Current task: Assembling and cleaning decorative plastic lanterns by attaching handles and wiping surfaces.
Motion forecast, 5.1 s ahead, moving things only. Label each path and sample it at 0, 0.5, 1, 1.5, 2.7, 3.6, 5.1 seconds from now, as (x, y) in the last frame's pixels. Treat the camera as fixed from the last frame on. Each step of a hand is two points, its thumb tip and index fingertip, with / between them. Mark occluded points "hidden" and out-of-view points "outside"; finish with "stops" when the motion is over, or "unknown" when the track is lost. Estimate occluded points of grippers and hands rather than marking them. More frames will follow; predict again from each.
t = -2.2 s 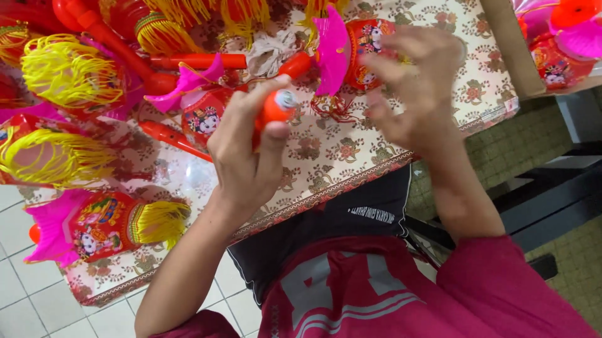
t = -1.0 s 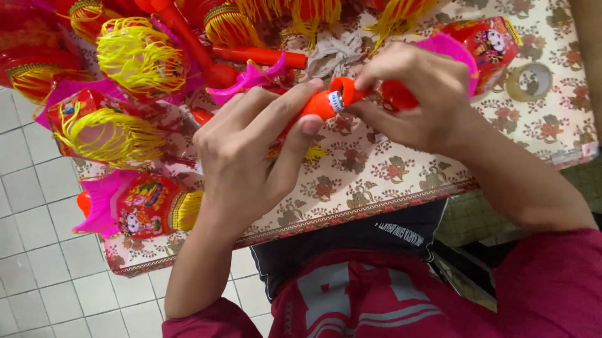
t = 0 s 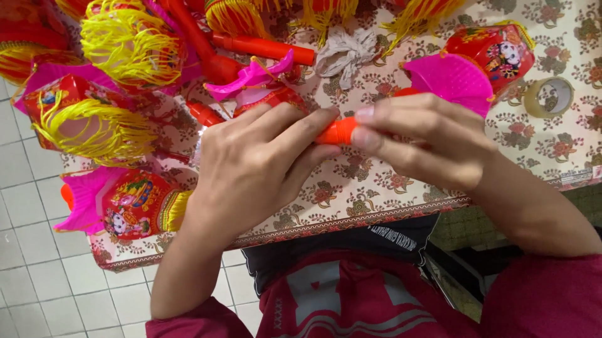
red plastic lantern with pink roof and yellow tassel: (475, 68) (475, 68) (475, 68) (475, 68) (475, 68) (475, 68) (420, 58)
red plastic handle tube: (315, 136) (313, 132) (319, 112) (319, 121) (327, 138) (334, 129) (280, 78)
red plastic handle cap on a cord: (354, 131) (364, 131) (390, 113) (387, 115) (396, 123) (388, 126) (309, 21)
left hand: (345, 145)/(331, 111) (353, 147)/(294, 122) (320, 98)/(335, 75) (332, 116)/(321, 103) (368, 170)/(316, 123) (351, 140)/(336, 101) (276, 107)/(280, 49)
right hand: (364, 143)/(354, 130) (363, 143)/(363, 116) (397, 126)/(397, 96) (395, 127)/(393, 96) (407, 137)/(403, 115) (386, 131)/(396, 132) (370, 93)/outside

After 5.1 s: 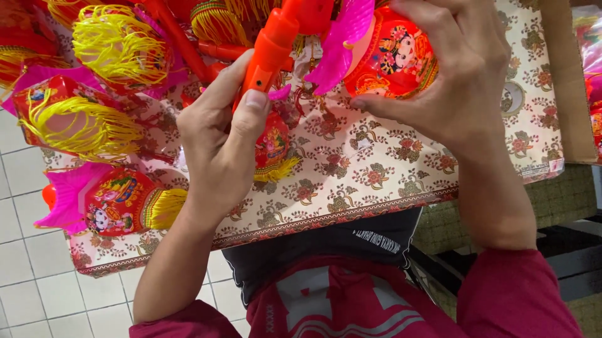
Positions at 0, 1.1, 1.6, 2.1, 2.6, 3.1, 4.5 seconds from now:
red plastic lantern with pink roof and yellow tassel: (381, 54) (379, 54) (380, 59) (388, 40) stops
red plastic handle tube: (261, 70) (273, 101) (308, 117) (294, 123) (307, 125) (306, 130) (313, 124)
red plastic handle cap on a cord: (284, 21) (314, 64) (344, 99) (352, 114) (357, 121) (355, 125) (361, 116)
left hand: (256, 94)/(260, 47) (294, 101)/(290, 75) (307, 114)/(306, 99) (314, 114)/(327, 105) (327, 114)/(322, 110) (348, 147)/(305, 120) (337, 138)/(307, 110)
right hand: (344, 91)/(398, 8) (346, 99)/(388, 11) (386, 91)/(383, 30) (342, 141)/(342, 100) (346, 148)/(353, 107) (342, 140)/(341, 107) (351, 140)/(348, 98)

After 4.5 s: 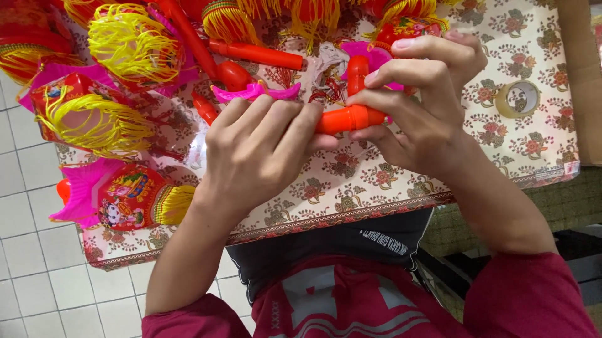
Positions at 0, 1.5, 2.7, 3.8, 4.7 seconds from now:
red plastic handle tube: (320, 123) (293, 111) (348, 167) (329, 134) (283, 132)
red plastic handle cap on a cord: (369, 115) (327, 96) (336, 170) stops
blue and white battery: hidden (302, 98) (520, 104) (511, 98) (511, 98)
left hand: (344, 138)/(314, 110) (299, 130)/(311, 117) (361, 188)/(369, 142) (350, 147)/(324, 117) (280, 155)/(293, 106)
right hand: (357, 140)/(355, 98) (339, 135)/(334, 90) (490, 127)/(523, 103) (519, 114)/(520, 105) (502, 109)/(513, 93)

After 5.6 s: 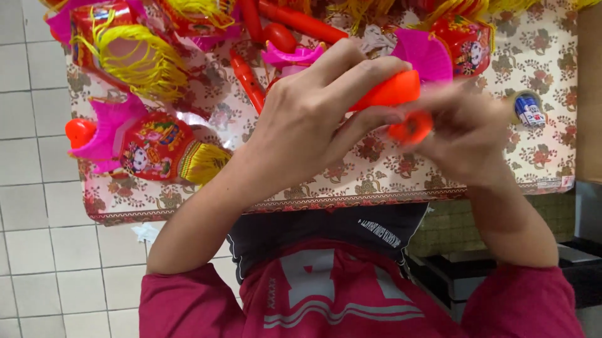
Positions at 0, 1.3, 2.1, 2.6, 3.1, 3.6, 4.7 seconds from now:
red plastic handle tube: (381, 92) (365, 103) (365, 78) (372, 65) (354, 84) (371, 71) (385, 67)
red plastic handle cap on a cord: (411, 128) (388, 98) (415, 84) (436, 73) (403, 95) (429, 80) (433, 82)
left hand: (399, 112)/(400, 66) (364, 104)/(377, 84) (348, 49)/(301, 93) (390, 102)/(364, 43) (347, 54)/(317, 92) (373, 80)/(365, 53) (395, 102)/(381, 4)
right hand: (388, 151)/(401, 105) (402, 100)/(387, 88) (429, 92)/(426, 75) (441, 86)/(444, 56) (413, 101)/(410, 98) (433, 98)/(433, 57) (436, 102)/(444, 63)

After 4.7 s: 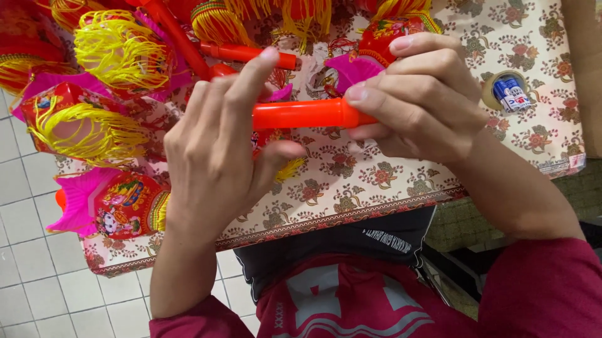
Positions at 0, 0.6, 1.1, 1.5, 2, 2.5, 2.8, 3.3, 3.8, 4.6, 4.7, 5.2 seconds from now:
red plastic lantern with pink roof and yellow tassel: (384, 47) (384, 47) (384, 47) (391, 62) (390, 67) (353, 88) (297, 76) (253, 53) (319, 72) (316, 77) (317, 82) (323, 100)
red plastic handle tube: (287, 115) (296, 121) (301, 120) (269, 92) (244, 81) (253, 110) (189, 78) (132, 63) (219, 92) (214, 71) (218, 80) (230, 90)
red plastic handle cap on a cord: (354, 113) (361, 109) (358, 109) (332, 65) (293, 38) (196, 71) (111, 22) (60, 26) (149, 36) (154, 20) (154, 33) (170, 43)
white frayed cleaning rag: (313, 73) (313, 73) (313, 73) hidden hidden hidden hidden hidden (334, 117) (365, 133) (356, 136) (363, 110)
left hand: (302, 151)/(266, 56) (285, 109)/(267, 147) (305, 116)/(295, 99) (284, 109)/(262, 75) (243, 98)/(237, 75) (337, 178)/(289, 93) (249, 112)/(234, 59) (168, 99)/(188, 49) (287, 131)/(261, 97) (261, 114)/(252, 59) (263, 124)/(264, 90) (293, 170)/(279, 65)
right hand: (353, 139)/(352, 97) (364, 131)/(351, 87) (359, 128)/(348, 86) (398, 46)/(363, 25) (396, 109)/(359, 9) (399, 129)/outside (408, 49)/outside (330, 120)/(333, 119) (325, 183)/(318, 154) (363, 139)/(377, 147) (355, 150)/(368, 160) (357, 180)/(380, 92)

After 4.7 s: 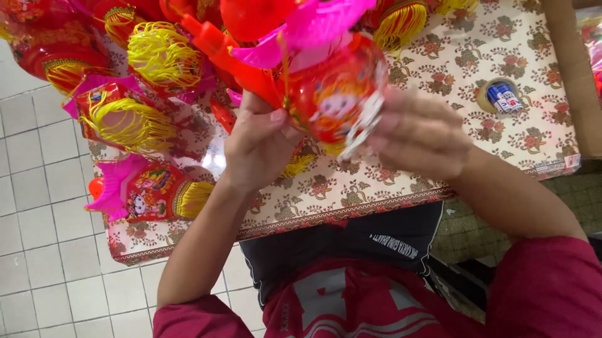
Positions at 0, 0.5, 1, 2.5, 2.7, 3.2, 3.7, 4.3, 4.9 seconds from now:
red plastic lantern with pink roof and yellow tassel: (331, 80) (338, 91) (351, 89) (350, 92) (353, 94) (353, 95) (339, 89) (350, 89) (328, 103)
red plastic handle tube: (249, 75) (262, 79) (267, 92) (271, 114) (288, 117) (273, 111) (258, 90) (269, 97) (269, 83)
red plastic handle cap on a cord: (203, 35) (219, 39) (215, 53) (218, 90) (243, 93) (226, 87) (216, 60) (228, 71) (236, 55)
white frayed cleaning rag: (365, 124) (371, 97) (362, 131) (355, 128) (348, 124) (365, 118) (351, 128) (368, 115) (347, 113)
left hand: (285, 114)/(287, 84) (312, 143)/(300, 62) (331, 148)/(317, 79) (328, 137)/(331, 85) (337, 151)/(334, 70) (314, 127)/(327, 71) (296, 115)/(310, 72) (301, 103)/(315, 66) (282, 108)/(331, 83)
right hand: (364, 139)/(376, 143) (366, 160)/(385, 79) (369, 185)/(379, 119) (378, 162)/(364, 108) (369, 156)/(352, 105) (360, 142)/(375, 124) (375, 172)/(358, 121) (360, 115)/(371, 125) (362, 175)/(352, 107)

